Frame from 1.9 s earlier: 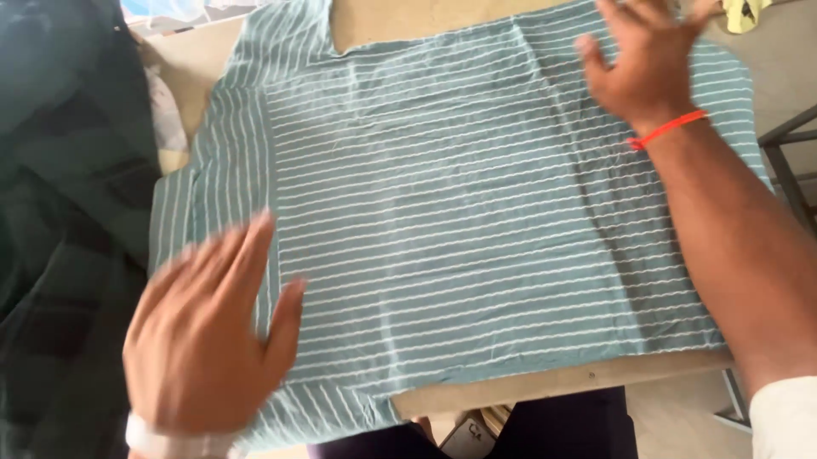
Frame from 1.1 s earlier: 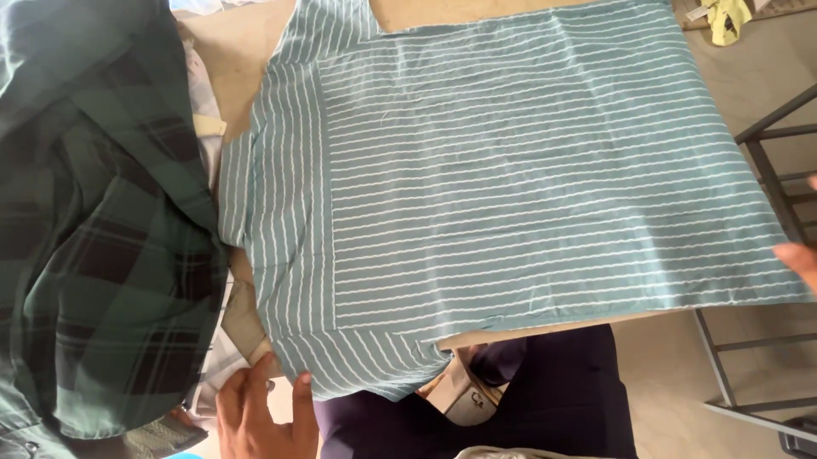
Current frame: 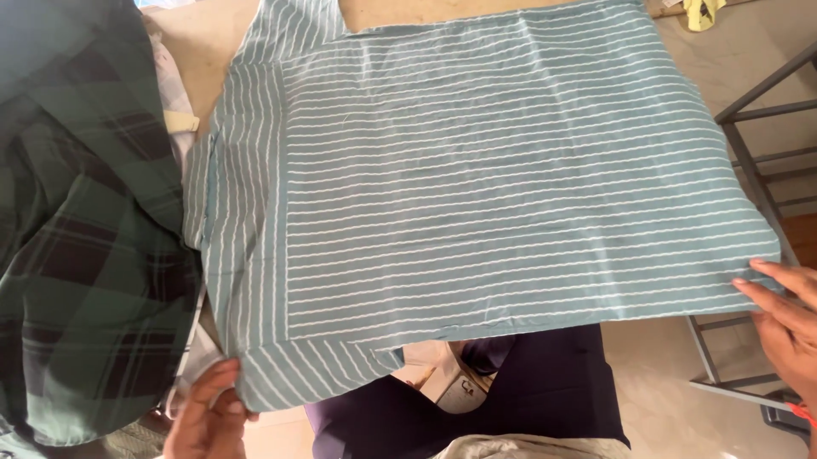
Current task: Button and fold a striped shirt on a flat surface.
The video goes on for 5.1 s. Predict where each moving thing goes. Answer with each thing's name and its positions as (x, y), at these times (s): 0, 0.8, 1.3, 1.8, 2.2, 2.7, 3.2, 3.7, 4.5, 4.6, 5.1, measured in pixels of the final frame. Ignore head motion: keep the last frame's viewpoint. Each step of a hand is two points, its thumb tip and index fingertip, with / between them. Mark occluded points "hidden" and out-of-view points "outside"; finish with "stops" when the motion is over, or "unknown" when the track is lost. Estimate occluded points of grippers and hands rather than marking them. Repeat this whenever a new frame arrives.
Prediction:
teal shirt with white stripes: (460, 181) (466, 185) (459, 183) (469, 157) (472, 147) stops
left hand: (231, 399)/(218, 374) (256, 394)/(273, 362) (196, 382)/(206, 360) (191, 233)/(205, 225) (237, 206)/(247, 194) (229, 212)/(237, 175) (483, 233)/(496, 198) (475, 228)/(487, 181) (473, 260)/(480, 203) (472, 267)/(477, 202) (363, 376)/(338, 324)
right hand: (760, 304)/(740, 286) (767, 304)/(763, 290) (789, 309)/(775, 294) unknown

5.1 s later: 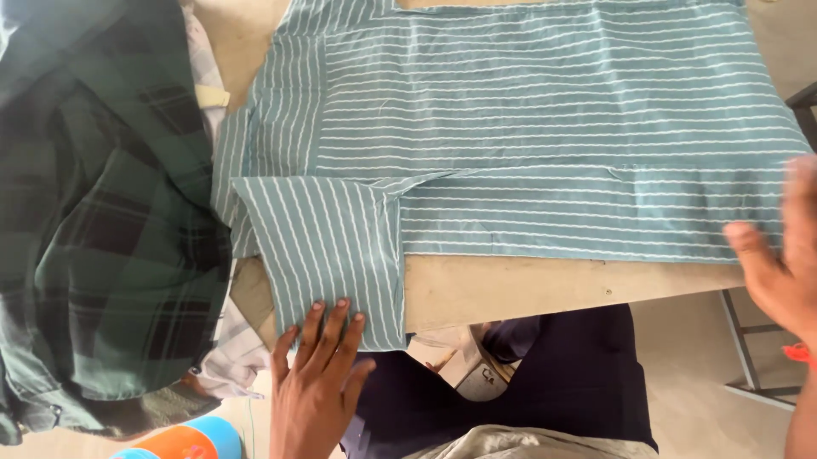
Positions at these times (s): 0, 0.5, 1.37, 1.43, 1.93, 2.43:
left hand: (377, 367)/(353, 315) (347, 342)/(349, 322) (345, 360)/(316, 299) (339, 350)/(310, 292) (353, 204)/(350, 172) (350, 182)/(346, 178)
right hand: (730, 230)/(775, 194) (455, 410)/(463, 335) (462, 359)/(455, 362) (475, 363)/(466, 361) (556, 386)/(541, 376) outside/(577, 437)

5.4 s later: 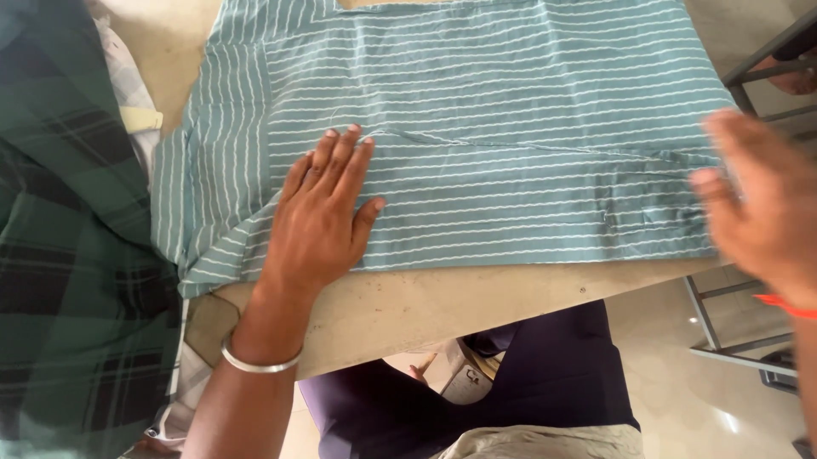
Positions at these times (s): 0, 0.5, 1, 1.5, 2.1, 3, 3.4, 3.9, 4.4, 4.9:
teal shirt with white stripes: (447, 138) (447, 138) (485, 109) (478, 109) (503, 107) (503, 107) (495, 107) (472, 105) (468, 109) (464, 109)
left hand: (374, 190)/(358, 140) (329, 178)/(304, 131) (331, 120)/(301, 73) (319, 110)/(295, 70) (55, 74)/(134, 89) (198, 87)/(185, 95) (222, 148)/(184, 144) (176, 95)/(127, 73) (150, 86)/(105, 68) (288, 126)/(255, 85)
right hand: (687, 168)/(698, 121) (643, 193)/(660, 138) (647, 196)/(672, 145) (660, 231)/(660, 166) (692, 187)/(696, 120) (493, 243)/(447, 193) (487, 245)/(441, 183) (383, 223)/(348, 183) (336, 193)/(312, 155) (507, 275)/(463, 209)

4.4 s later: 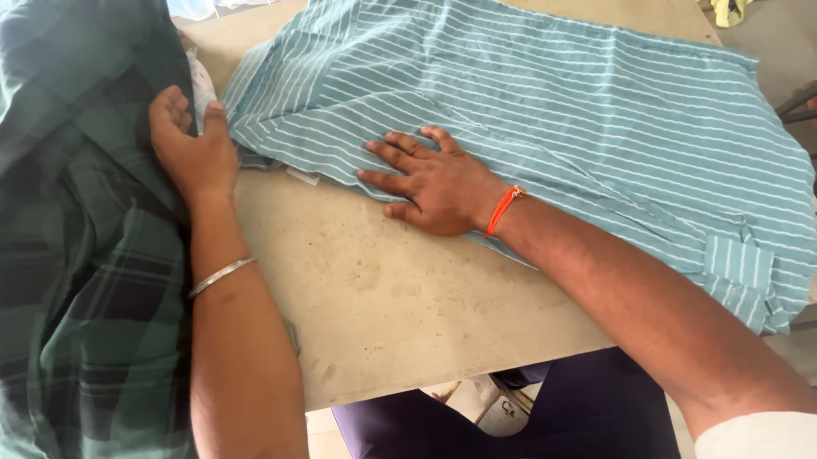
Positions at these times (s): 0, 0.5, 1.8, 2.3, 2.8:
teal shirt with white stripes: (511, 138) (512, 137) hidden (563, 187) (572, 200)
left hand: (215, 105)/(178, 88) (337, 147)/(309, 109) (433, 153)/(435, 88) (473, 438)/(455, 398) (594, 430)/(597, 399)
right hand: (385, 210)/(362, 174) (550, 295)/(507, 230) unknown

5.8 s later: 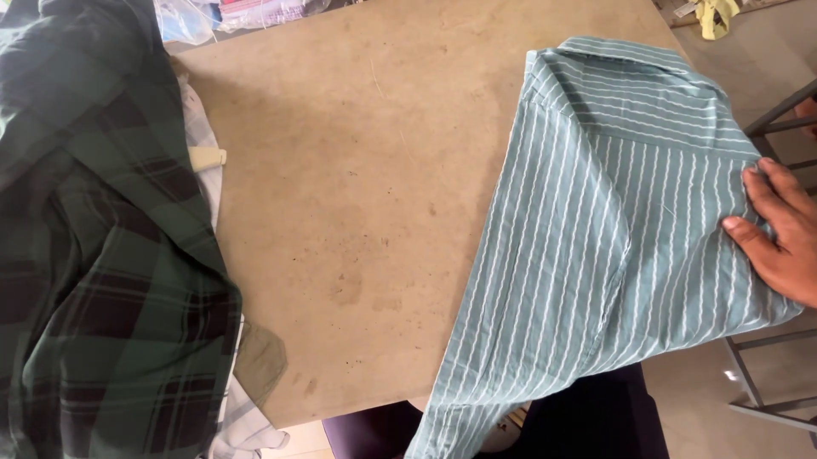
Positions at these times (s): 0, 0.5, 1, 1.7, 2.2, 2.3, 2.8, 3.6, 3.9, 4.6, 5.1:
teal shirt with white stripes: (613, 293) (605, 312) (575, 266) (497, 184) (489, 172) (489, 163) (495, 161) (488, 229) (488, 229) (478, 185) (476, 220)
right hand: (725, 217)/(749, 175) (545, 260)/(523, 192) (552, 154)/(554, 107) (526, 67)/(546, 36) (581, 37)/(592, 42) (629, 27)/(632, 41) (751, 198)/(742, 179) (767, 402)/(737, 348) (696, 295)/(703, 231) (606, 191)/(610, 142) (649, 201)/(643, 145)

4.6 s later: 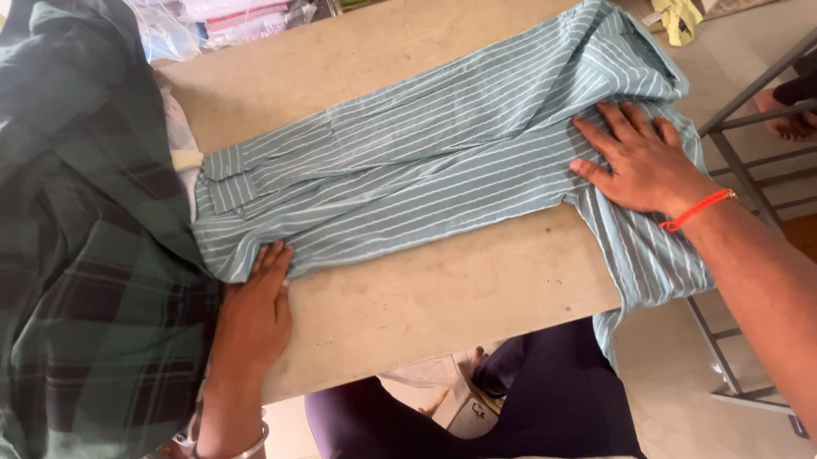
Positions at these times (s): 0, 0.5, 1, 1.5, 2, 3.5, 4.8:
teal shirt with white stripes: (453, 166) (456, 202) (449, 167) (454, 148) (454, 148) (458, 163) (457, 175)
left hand: (280, 287)/(287, 252) (305, 347)/(285, 296) (308, 180)/(276, 144) (305, 181)/(275, 146) (292, 289)/(250, 236) (240, 304)/(246, 300) (244, 306)/(245, 301)
right hand: (576, 167)/(579, 121) (614, 171)/(607, 121) (526, 122)/(544, 67) (629, 239)/(647, 189) (578, 357)/(618, 315) (639, 277)/(694, 228) (695, 281)/(671, 271)

